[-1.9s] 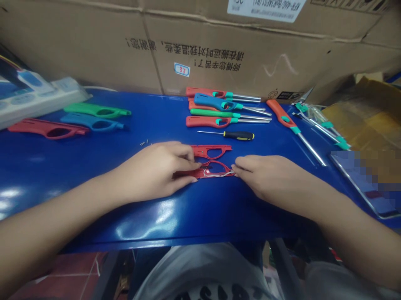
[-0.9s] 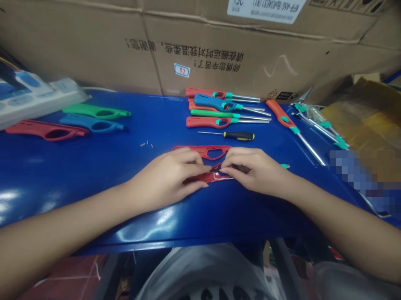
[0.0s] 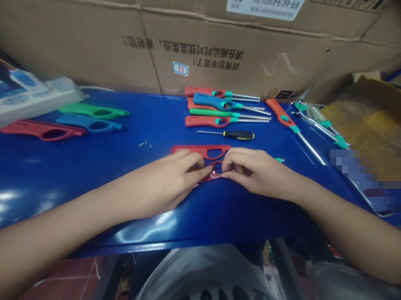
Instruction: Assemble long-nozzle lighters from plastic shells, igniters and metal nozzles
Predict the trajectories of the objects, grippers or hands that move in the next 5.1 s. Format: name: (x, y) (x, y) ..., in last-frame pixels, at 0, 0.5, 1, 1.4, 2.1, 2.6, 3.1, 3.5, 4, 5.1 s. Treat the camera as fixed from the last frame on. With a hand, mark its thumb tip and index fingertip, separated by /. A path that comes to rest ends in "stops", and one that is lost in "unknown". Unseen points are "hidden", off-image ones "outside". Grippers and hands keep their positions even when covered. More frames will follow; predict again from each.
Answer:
left hand: (200, 183)/(215, 173) (199, 182)/(218, 178) (199, 181)/(221, 178) (200, 182)/(220, 176) (200, 183)/(221, 178) (200, 183)/(219, 179) (198, 182)/(215, 179) (198, 182)/(215, 178) (199, 182)/(220, 179) (198, 182)/(219, 179)
right hand: (224, 174)/(226, 175) (223, 170)/(226, 175) (230, 176)/(231, 178) (229, 175)/(226, 180) (230, 173)/(229, 178) (231, 172)/(228, 173) (231, 165)/(227, 168) (231, 172)/(228, 174) stops

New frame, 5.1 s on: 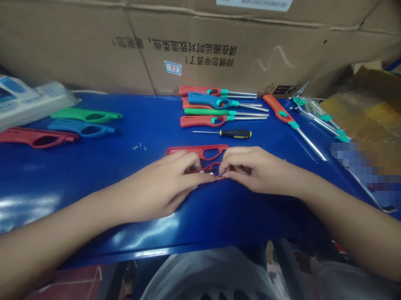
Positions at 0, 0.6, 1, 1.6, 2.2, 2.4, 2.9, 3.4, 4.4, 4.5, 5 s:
left hand: (194, 185)/(216, 181) (196, 185)/(214, 180) (196, 183)/(207, 173) (198, 183)/(207, 176) (199, 182)/(207, 174) (197, 182)/(206, 176) (197, 182)/(209, 169) (194, 181)/(208, 173) (194, 180)/(213, 176) stops
right hand: (225, 173)/(223, 179) (225, 173)/(223, 178) (228, 178)/(227, 184) (221, 167)/(219, 173) (222, 168)/(219, 173) (221, 167)/(218, 172) (224, 159)/(222, 162) (291, 109)/(283, 105) (285, 112)/(290, 104) (285, 112)/(290, 105) (295, 97)/(296, 90)

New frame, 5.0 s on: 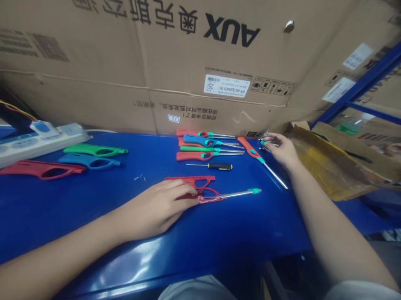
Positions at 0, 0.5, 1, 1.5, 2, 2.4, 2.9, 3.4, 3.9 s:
small teal plastic trigger: (263, 142) (233, 176) (229, 178) (210, 184) (208, 191) (209, 193) (209, 196) (207, 197) (205, 197)
left hand: (187, 206)/(202, 204) (192, 206)/(206, 203) (201, 203)/(207, 199) (201, 202)/(205, 202) (202, 208)/(202, 211) (200, 206)/(198, 195) stops
right hand: (261, 141)/(262, 136) (243, 169)/(236, 164) (233, 183)/(238, 184) (211, 191)/(219, 192) (213, 192)/(217, 195) (215, 193)/(218, 197) (218, 196)/(218, 200) (216, 199)/(217, 204) (215, 199)/(215, 204)

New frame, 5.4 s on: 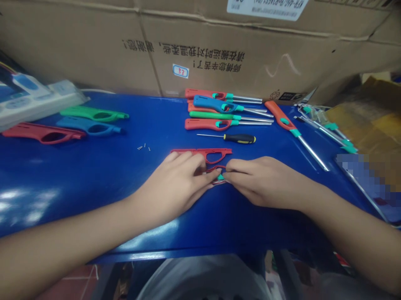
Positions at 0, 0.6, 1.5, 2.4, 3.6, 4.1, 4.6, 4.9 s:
metal nozzle with teal tip: hidden hidden (258, 173) (261, 174) hidden hidden (260, 174) (279, 179)
small teal plastic trigger: (220, 177) (219, 178) (215, 173) (218, 173) (220, 172) (218, 172) (216, 172) (228, 177)
left hand: (212, 184)/(220, 173) (205, 186)/(217, 174) (200, 187)/(224, 177) (202, 185)/(221, 175) (208, 184)/(218, 180) (207, 183)/(216, 180) (201, 182)/(206, 174) (203, 182)/(206, 176)
right hand: (233, 181)/(228, 183) (232, 187)/(223, 186) (237, 177)/(238, 179) (238, 175)/(235, 180) (238, 182)/(228, 181) (238, 187)/(227, 183) (240, 182)/(232, 182) (246, 161)/(243, 164)

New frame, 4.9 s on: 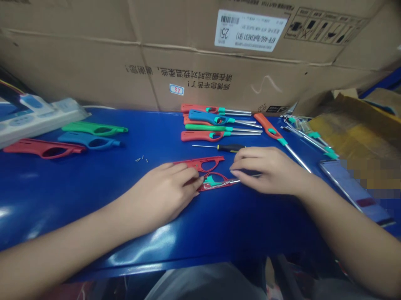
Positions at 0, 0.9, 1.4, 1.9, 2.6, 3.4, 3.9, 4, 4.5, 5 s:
red lighter shell half with wiring: (201, 185) (208, 189) (208, 189) (208, 189) (206, 189) (200, 187) stops
clear lighter fuel tank: hidden hidden hidden (299, 113) (194, 166) (195, 176) (194, 180) stops
left hand: (198, 191)/(201, 185) (198, 194)/(212, 184) (198, 195)/(211, 184) (199, 195)/(212, 186) (204, 166)/(207, 166) (209, 183)/(209, 177) (207, 184)/(213, 175) (209, 186)/(212, 176) (209, 185)/(213, 178) (209, 186)/(215, 179)
right hand: (237, 169)/(235, 172) (290, 129)/(295, 123) (284, 130)/(291, 124) (295, 115)/(295, 116) (216, 187)/(214, 182) (216, 184)/(221, 184) (213, 186)/(214, 186) stops

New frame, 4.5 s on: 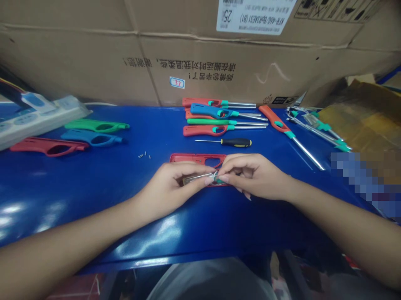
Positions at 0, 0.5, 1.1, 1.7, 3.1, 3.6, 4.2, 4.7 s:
right hand: (218, 179)/(219, 181) (219, 179)/(220, 182) (218, 179)/(220, 182) (219, 170)/(227, 175) (220, 165)/(225, 171) (219, 171)/(225, 174) (219, 171)/(223, 171) (219, 167)/(223, 171)

